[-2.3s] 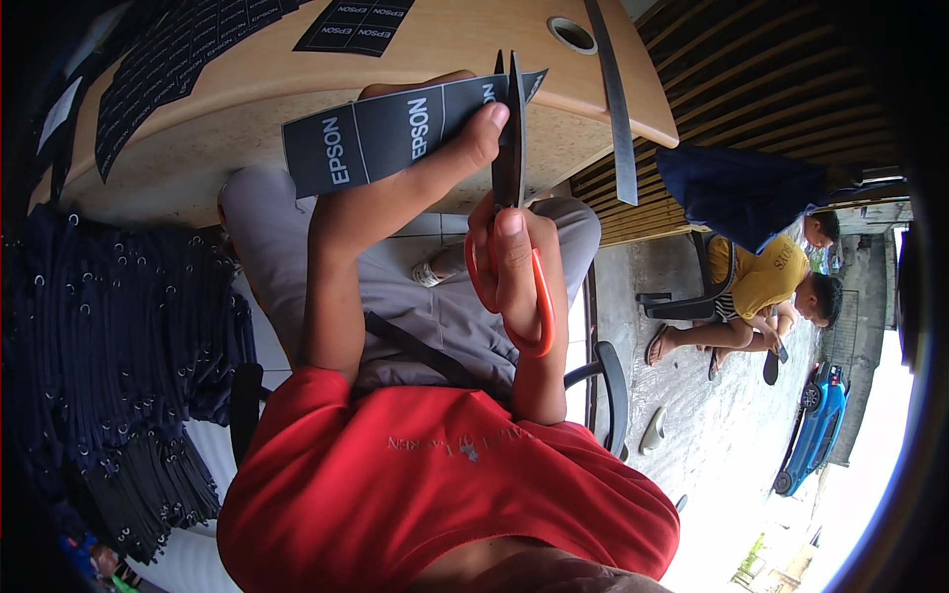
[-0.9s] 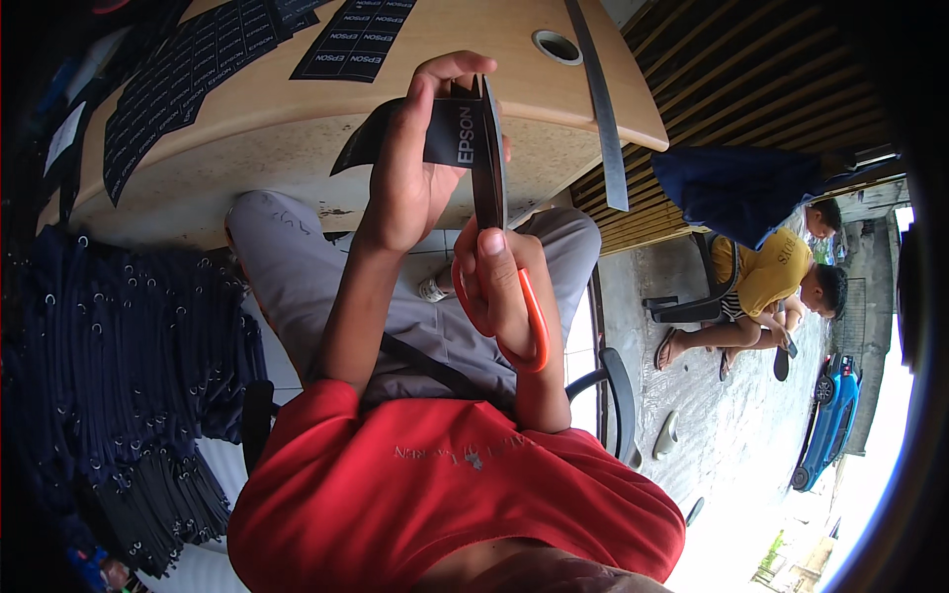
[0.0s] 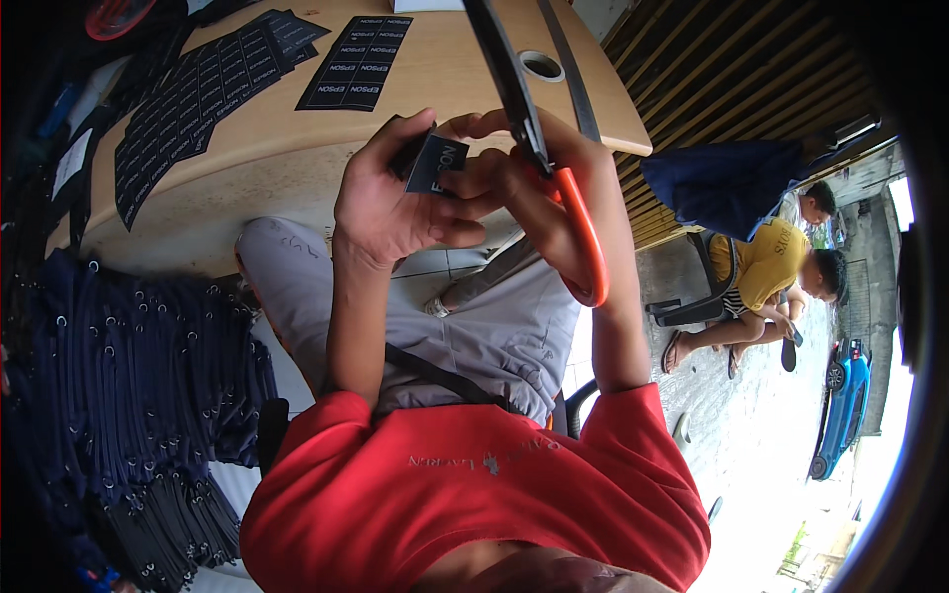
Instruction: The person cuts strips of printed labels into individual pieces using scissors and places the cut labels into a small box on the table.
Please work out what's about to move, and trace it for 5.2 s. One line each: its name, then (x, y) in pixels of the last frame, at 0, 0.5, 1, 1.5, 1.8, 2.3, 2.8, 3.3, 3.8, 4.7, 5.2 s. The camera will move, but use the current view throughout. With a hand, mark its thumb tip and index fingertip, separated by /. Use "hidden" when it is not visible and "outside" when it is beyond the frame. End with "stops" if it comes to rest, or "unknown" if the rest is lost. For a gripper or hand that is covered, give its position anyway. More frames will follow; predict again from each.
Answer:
orange-handled scissors: (546, 166) (452, 120) outside outside (427, 21) (465, 159) (518, 163) (492, 220) (490, 216) (497, 215) (498, 211)
strip of black EPSON labels: (405, 157) (368, 130) (310, 148) (314, 154) (312, 158) (367, 190) (406, 166) (374, 153) (416, 156) (411, 166) (410, 169)
small black EPSON label: (437, 163) (407, 154) outside outside outside outside hidden hidden hidden hidden hidden
left hand: (411, 112)/(484, 122) (392, 113)/(442, 120) (321, 116)/(353, 122) (324, 111)/(353, 130) (308, 118)/(340, 125) (396, 138)/(417, 131) (432, 112)/(432, 157) (343, 111)/(388, 148) (445, 112)/(437, 156) (442, 125)/(430, 158) (447, 129)/(433, 163)
right hand: (496, 167)/(485, 145) (438, 153)/(445, 146) outside outside (402, 43)/(415, 52) (425, 176)/(441, 204) (490, 152)/(475, 164) (502, 234)/(453, 222) (464, 225)/(460, 222) (470, 222)/(478, 239) (474, 215)/(477, 241)

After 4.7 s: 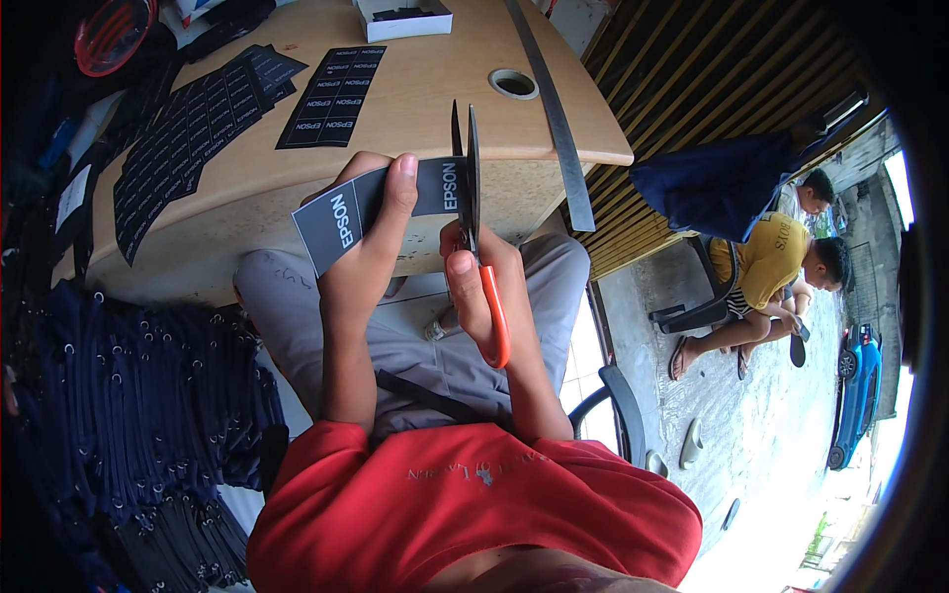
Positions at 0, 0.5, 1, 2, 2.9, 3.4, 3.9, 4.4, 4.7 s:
orange-handled scissors: (470, 242) (472, 237) (485, 240) (457, 234) (443, 245) stops
strip of black EPSON labels: (380, 200) (378, 203) (369, 205) (379, 174) (411, 186) (414, 188) (408, 192) (400, 197) (394, 199)
left hand: (405, 158)/(399, 191) (410, 161)/(402, 195) (400, 160)/(394, 194) (387, 146)/(391, 187) (420, 158)/(419, 195) (421, 160)/(421, 197) unknown
right hand: (440, 251)/(455, 265) (445, 244)/(455, 267) (471, 253)/(457, 258) (456, 239)/(428, 233) (425, 257)/(426, 262) (434, 259)/(423, 260) (441, 252)/(426, 258) (437, 254)/(427, 263) (436, 254)/(428, 269)

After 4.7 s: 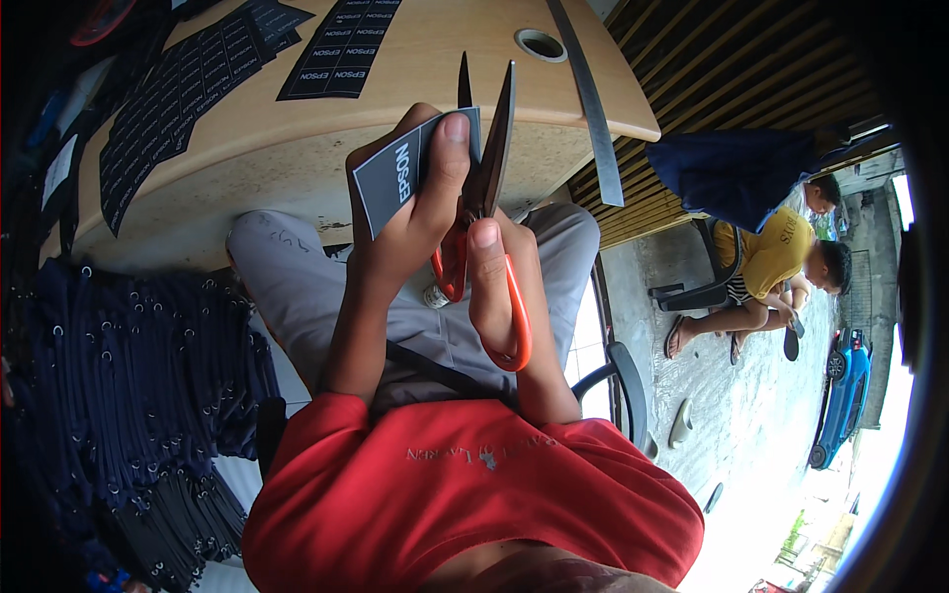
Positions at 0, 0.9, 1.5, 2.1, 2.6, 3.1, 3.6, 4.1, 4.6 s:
strip of black EPSON labels: (420, 156) (443, 149) (441, 151) (431, 152) (427, 154) (434, 150) (431, 150) (424, 151) (416, 155)
right hand: (466, 220)/(449, 236) (528, 273)/(448, 214) (507, 271)/(453, 235) (489, 254)/(454, 244) (485, 244)/(450, 248) (478, 235)/(451, 250) (469, 222)/(449, 248) (463, 216)/(455, 251) (464, 217)/(459, 253)

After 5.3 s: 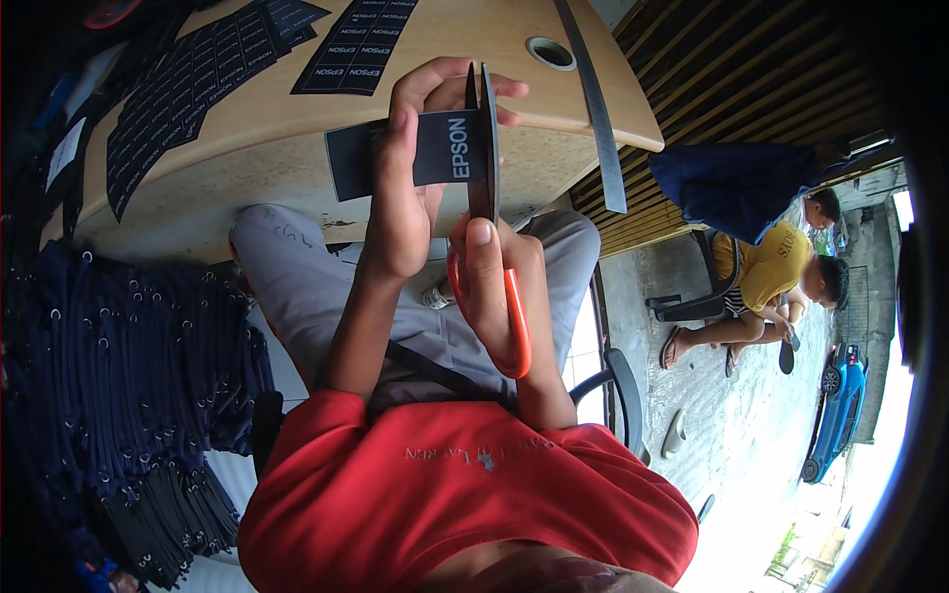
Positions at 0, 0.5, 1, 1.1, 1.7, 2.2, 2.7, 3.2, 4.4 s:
orange-handled scissors: (483, 218) (470, 218) (460, 214) (458, 210) (504, 209) (586, 172) (710, 193) (696, 104) (521, 73)
strip of black EPSON labels: (408, 151) (399, 146) (385, 131) (384, 132) (377, 142) (333, 138) (348, 131) (372, 116) (335, 97)
small black EPSON label: hidden (493, 156) (432, 182) (429, 181) (442, 170) (491, 135) (744, 287) (630, 102) (444, 93)
left hand: (394, 101)/(473, 58) (390, 98)/(468, 93) (404, 92)/(436, 120) (398, 96)/(428, 124) (392, 108)/(426, 128) (348, 93)/(374, 109) (362, 88)/(380, 103) (412, 89)/(390, 108) (375, 107)/(377, 104)
right hand: (471, 222)/(460, 256) (454, 226)/(452, 263) (443, 220)/(444, 254) (441, 217)/(445, 252) (466, 189)/(468, 190) (514, 155)/(519, 152) (717, 256)/(721, 264) (662, 101)/(642, 90) (464, 96)/(469, 96)

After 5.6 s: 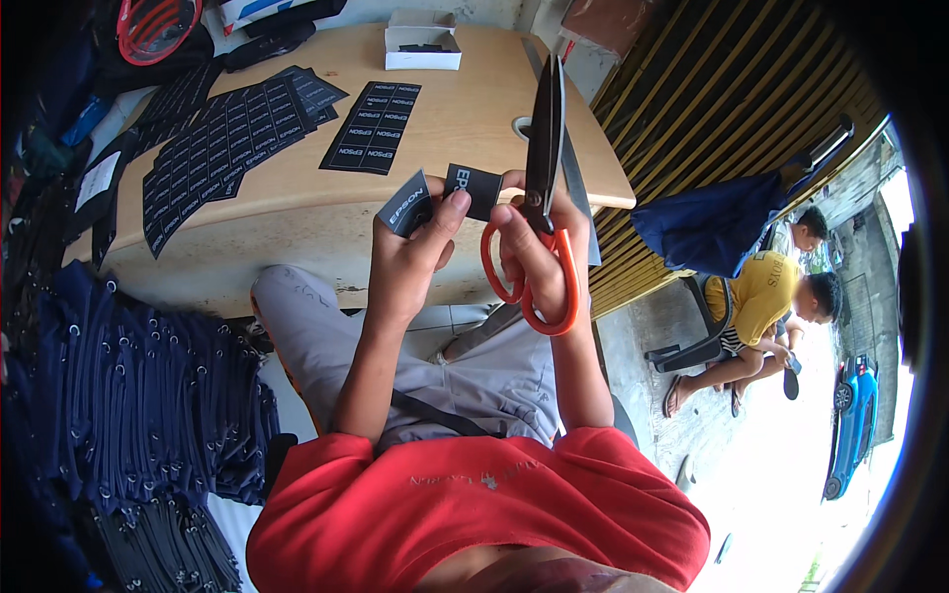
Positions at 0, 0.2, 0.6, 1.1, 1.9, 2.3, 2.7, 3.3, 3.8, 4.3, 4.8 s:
orange-handled scissors: (535, 215) (532, 208) (489, 251) (484, 251) (494, 247) (496, 247) (496, 254) (522, 249) (489, 266) stops
strip of black EPSON labels: (406, 206) (417, 209) (386, 207) (407, 217) (421, 228) (423, 230) (422, 230) (428, 234) (414, 225) (416, 222) (421, 225)
small black EPSON label: (473, 191) (470, 196) (439, 188) (460, 201) (473, 209) (474, 211) (474, 209) (481, 214) (462, 198) stops
left hand: (462, 193)/(458, 213) (473, 198)/(476, 211) (448, 197)/(447, 214) (469, 214)/(469, 214) (482, 220)/(478, 227) (483, 221)/(473, 237) (482, 219)/(474, 234) (487, 223)/(480, 236) (472, 210)/(467, 217) stops
right hand: (501, 206)/(500, 200) (493, 207)/(491, 212) (476, 262)/(465, 254) (482, 261)/(458, 259) (498, 246)/(466, 266) (498, 245)/(465, 261) (509, 265)/(463, 251) (530, 247)/(484, 274) (496, 285)/(467, 272) (497, 283)/(460, 274) (495, 277)/(461, 266)

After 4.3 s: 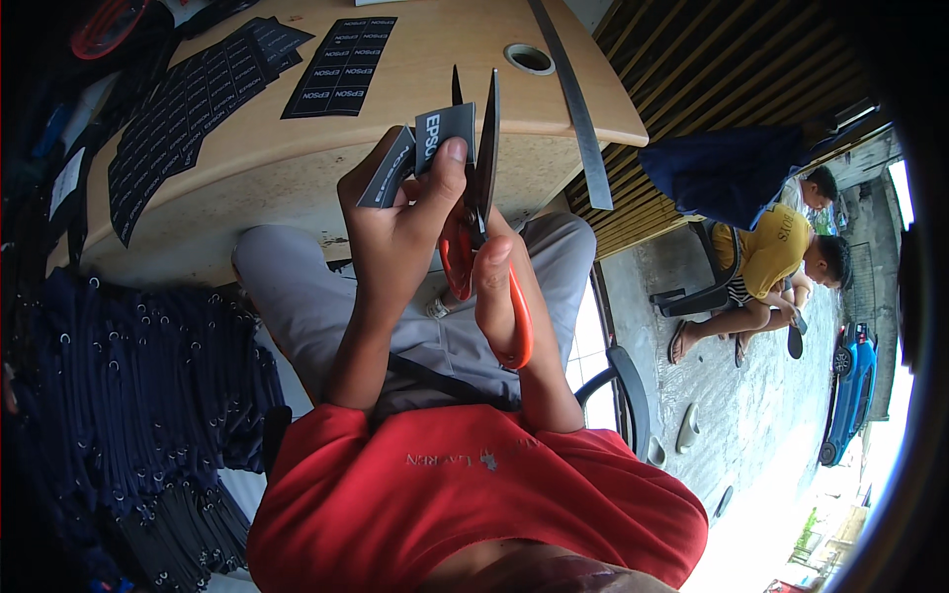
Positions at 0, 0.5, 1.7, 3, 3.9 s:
strip of black EPSON labels: (389, 169) (395, 172) (410, 182) (416, 200) (418, 204)
left hand: (457, 148)/(452, 156) (461, 147)/(453, 163) (466, 150)/(457, 166) (459, 146)/(433, 190) (466, 148)/(437, 184)
right hand: (490, 240)/(448, 225) (488, 232)/(449, 216) (486, 219)/(452, 213) (477, 229)/(447, 226) (486, 225)/(445, 217)

